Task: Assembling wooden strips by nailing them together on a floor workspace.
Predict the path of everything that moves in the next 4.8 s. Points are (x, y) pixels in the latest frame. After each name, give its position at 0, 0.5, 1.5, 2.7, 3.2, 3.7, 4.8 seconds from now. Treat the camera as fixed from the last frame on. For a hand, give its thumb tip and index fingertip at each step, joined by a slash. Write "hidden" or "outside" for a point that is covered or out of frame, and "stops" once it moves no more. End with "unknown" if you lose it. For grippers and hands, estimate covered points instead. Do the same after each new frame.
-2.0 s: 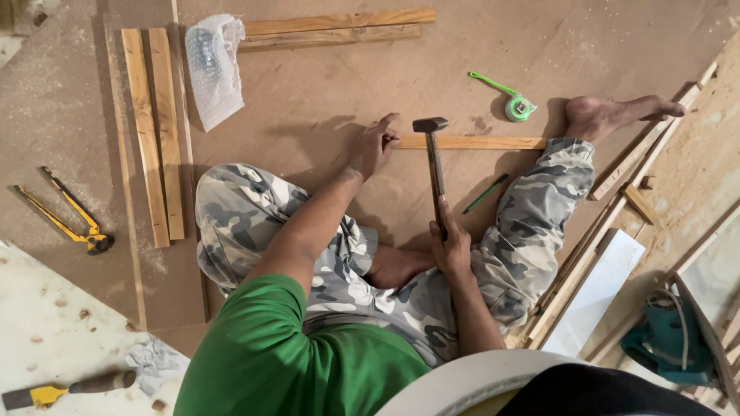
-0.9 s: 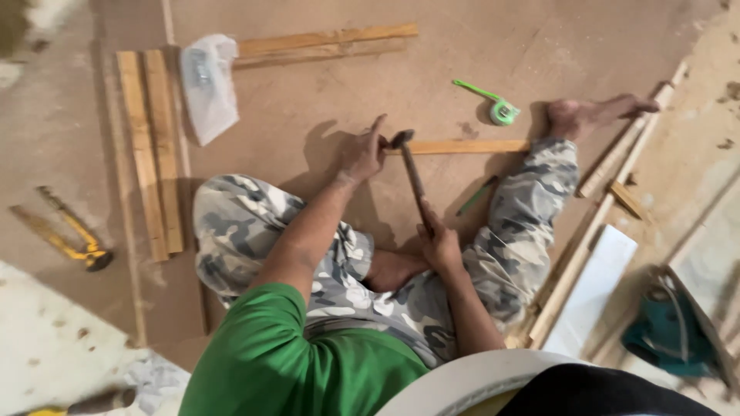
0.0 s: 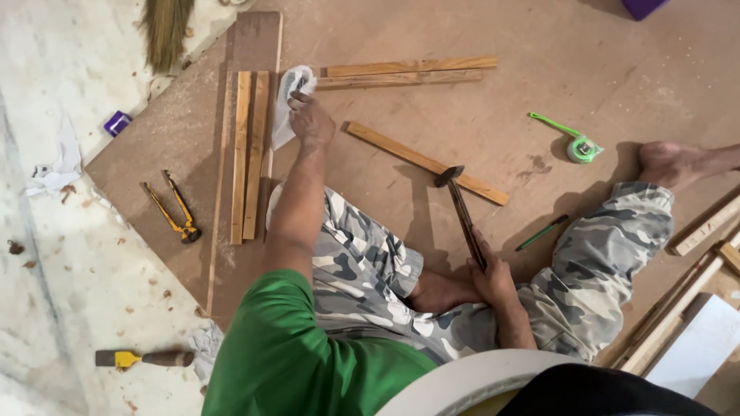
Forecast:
hammer: (462, 214) (468, 209) (468, 206) (472, 218) (473, 213) (472, 194) (473, 204)
bubble wrap bag of nails: (291, 104) (298, 103) (300, 96) (305, 116) stops
left hand: (321, 117)/(290, 92) (300, 95)/(291, 92) (288, 97)/(288, 92) (384, 152)/(368, 140) (430, 159)/(431, 154) (432, 153)/(439, 150) (434, 151)/(449, 141)
right hand: (470, 261)/(476, 227) (475, 256)/(482, 222) (477, 253)/(483, 219) (480, 264)/(486, 228) (481, 259)/(487, 224) (474, 245)/(484, 216) (474, 249)/(484, 218)

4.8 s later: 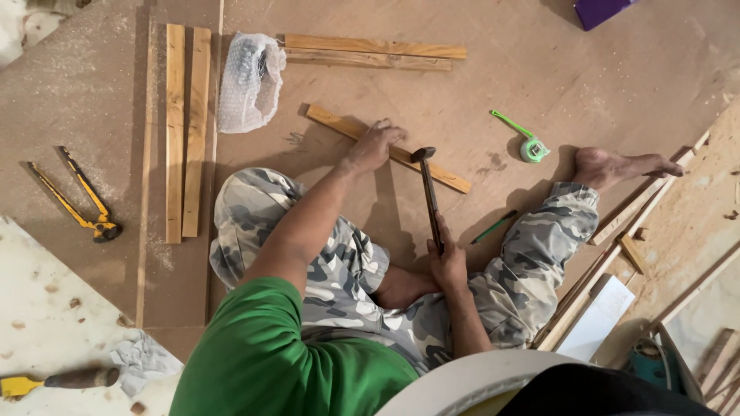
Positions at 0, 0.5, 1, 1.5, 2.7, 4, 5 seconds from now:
hammer: (430, 196) (430, 196) (426, 185) (422, 187) (416, 206) (408, 195) (407, 200)
wooden strip: (388, 148) (390, 150) (386, 148) (386, 149) (398, 129) (375, 50) (375, 50)
wooden strip: (376, 46) (376, 46) (376, 46) (376, 46) (376, 46) (361, 28) (405, 120)
left hand: (390, 136)/(406, 127) (392, 150)/(401, 147) (393, 148)/(400, 132) (392, 149)/(399, 120) (395, 141)/(391, 123) (326, 34)/(322, 4) (360, 127)/(359, 111)
right hand: (429, 241)/(440, 212) (430, 242)/(441, 214) (422, 233)/(433, 209) (423, 234)/(432, 209) (419, 243)/(428, 216) (411, 235)/(421, 206) (417, 240)/(425, 208)

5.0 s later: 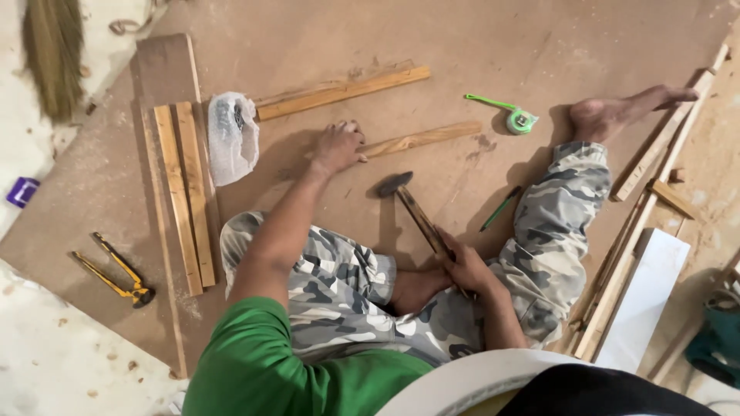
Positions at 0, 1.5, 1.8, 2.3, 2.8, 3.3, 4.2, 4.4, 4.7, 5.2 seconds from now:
wooden strip: (405, 142) (368, 147) (369, 149) (365, 147) (369, 154) (364, 145) (365, 135) (360, 139) (346, 153) (358, 167)
left hand: (364, 162)/(360, 148) (365, 146)/(374, 144) (381, 155)/(376, 146) (373, 144)/(372, 144) (372, 162)/(374, 152) (368, 145)/(372, 141) (370, 144)/(371, 126) (363, 148)/(365, 130) (341, 162)/(338, 138) (340, 164)/(345, 160)
right hand: (440, 254)/(438, 221) (427, 260)/(423, 249) (427, 260)/(423, 251) (425, 261)/(421, 248) (431, 259)/(424, 247) (429, 257)/(422, 244) (427, 257)/(420, 244) (428, 259)/(419, 244) (429, 264)/(419, 249) (426, 263)/(423, 254)

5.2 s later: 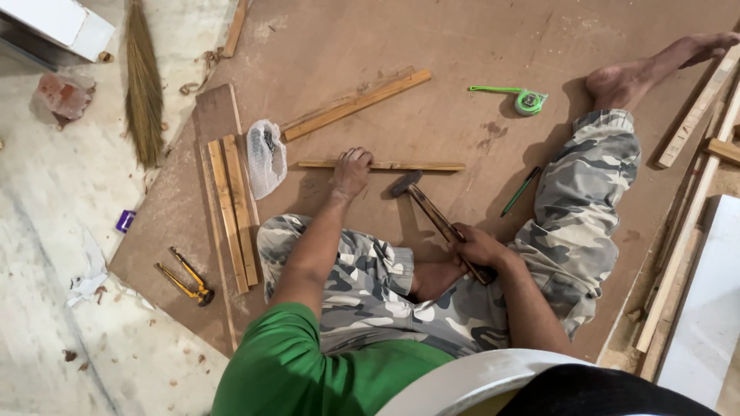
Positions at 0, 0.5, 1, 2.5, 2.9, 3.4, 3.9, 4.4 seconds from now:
wooden strip: (382, 165) (384, 164) (386, 155) (379, 158) (381, 159) (366, 149) stops
left hand: (367, 165)/(371, 161) (370, 165)/(374, 162) (375, 163)/(375, 148) (378, 165)/(373, 165) (376, 164)/(372, 163) (312, 152)/(314, 154) (340, 176)/(340, 176) (419, 144)/(419, 140)

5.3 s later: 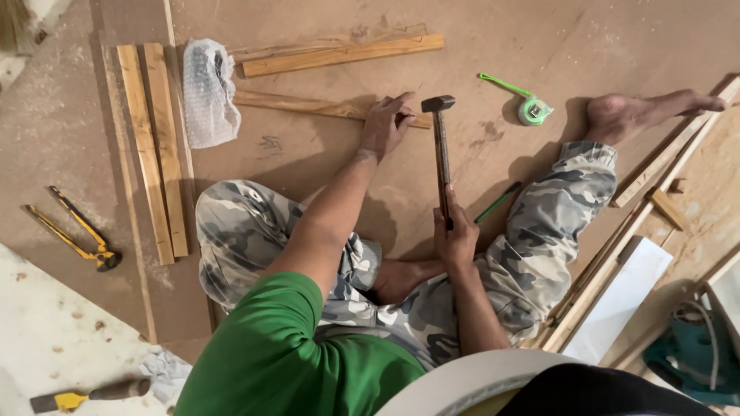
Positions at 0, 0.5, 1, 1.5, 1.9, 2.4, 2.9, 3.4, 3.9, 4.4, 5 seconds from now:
hammer: (443, 156) (449, 157) (431, 166) (435, 196) (430, 192) (422, 184) (431, 168) (432, 166) (430, 164) (427, 170) (426, 144)
wooden strip: (333, 109) (322, 113) (324, 118) (351, 108) (393, 130) (415, 125) (415, 125) (415, 125) (436, 118) stops
left hand: (412, 117)/(412, 97) (411, 119)/(402, 82) (415, 123)/(409, 109) (344, 104)/(338, 79) (354, 131)/(351, 105) (414, 121)/(416, 93) (286, 100)/(282, 92) (294, 76)/(293, 73) (342, 94)/(345, 93) (364, 93)/(362, 87) (368, 104)/(367, 97)
right hand: (437, 211)/(449, 185) (441, 213)/(452, 190) (437, 215)/(444, 192) (442, 234)/(445, 203) (438, 230)/(440, 197) (429, 221)/(431, 187) (439, 207)/(442, 177) (441, 207)/(447, 175) (438, 203)/(444, 172) (425, 208)/(427, 208) (423, 195)/(441, 162)

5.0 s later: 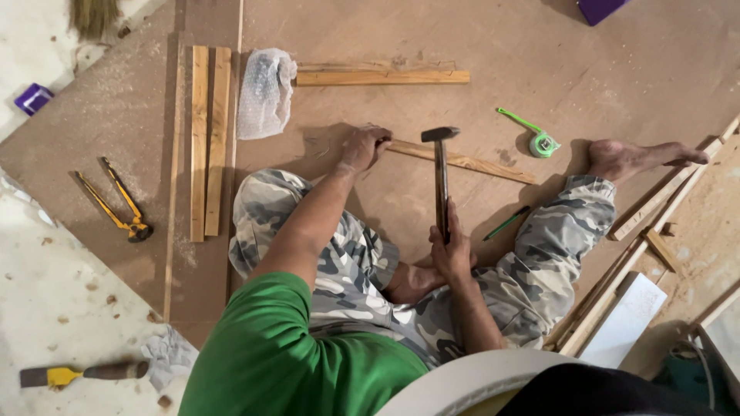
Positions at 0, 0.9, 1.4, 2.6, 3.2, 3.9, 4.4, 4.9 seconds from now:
hammer: (442, 183) (413, 177) (422, 177) (421, 210) (413, 199) (416, 172) (413, 177) (413, 168)
wooden strip: (458, 161) (453, 162) (457, 163) (384, 135) (391, 142) (390, 143) (392, 146) (389, 139)
left hand: (390, 142)/(389, 136) (386, 143)/(385, 112) (388, 146)/(385, 111) (341, 133)/(336, 126) (390, 135)/(391, 133) (391, 139)/(392, 130) (388, 143)/(395, 116) (392, 139)/(387, 133)
right hand: (434, 229)/(454, 200) (413, 223)/(419, 193) (418, 223)/(426, 196) (430, 249)/(433, 215) (420, 247)/(429, 214) (414, 220)/(426, 189) (412, 222)/(419, 193) (412, 221)/(420, 193)

